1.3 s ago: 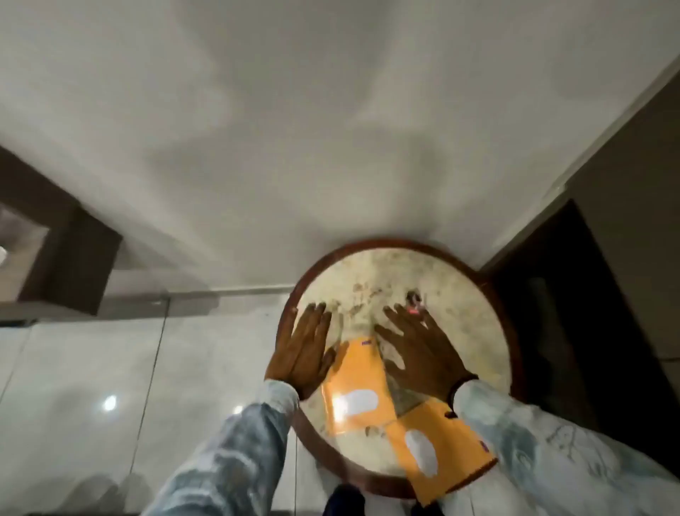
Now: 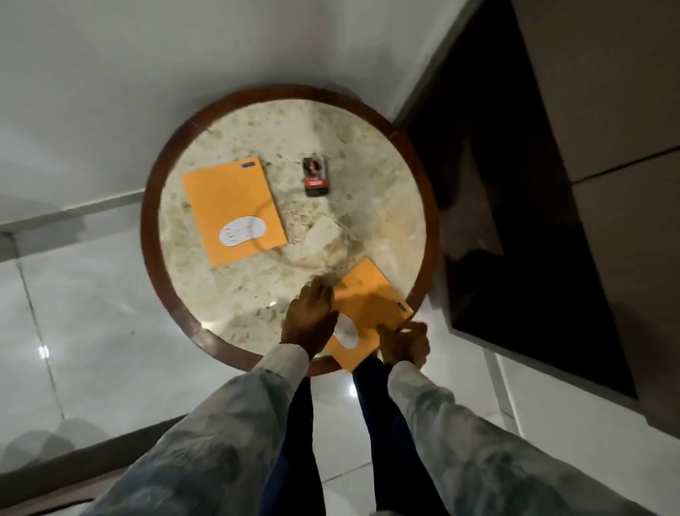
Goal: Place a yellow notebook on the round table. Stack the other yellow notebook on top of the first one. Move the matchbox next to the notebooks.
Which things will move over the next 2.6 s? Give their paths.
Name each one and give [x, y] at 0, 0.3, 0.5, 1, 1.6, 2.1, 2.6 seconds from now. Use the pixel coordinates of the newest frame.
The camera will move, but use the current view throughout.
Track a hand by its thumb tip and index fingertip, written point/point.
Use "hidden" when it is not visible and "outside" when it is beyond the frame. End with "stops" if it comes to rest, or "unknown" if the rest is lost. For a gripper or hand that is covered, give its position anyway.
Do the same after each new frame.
yellow notebook with white label: [363, 311] [373, 318] [361, 294] [196, 194] [192, 182] [184, 173] [207, 189]
yellow notebook with white label: [234, 211] [234, 211] [234, 211] [236, 203] [239, 193] [222, 178] hidden
left hand: [331, 307]/[328, 280] [341, 319]/[330, 298] [327, 305]/[314, 291] [206, 222]/[188, 219] [211, 219]/[199, 204] [206, 206]/[184, 195] [225, 219]/[188, 194]
right hand: [376, 328]/[397, 329] [378, 331]/[396, 340] [367, 308]/[385, 308] [253, 210]/[262, 203] [255, 177]/[253, 164] [253, 188]/[261, 160] [250, 191]/[271, 177]

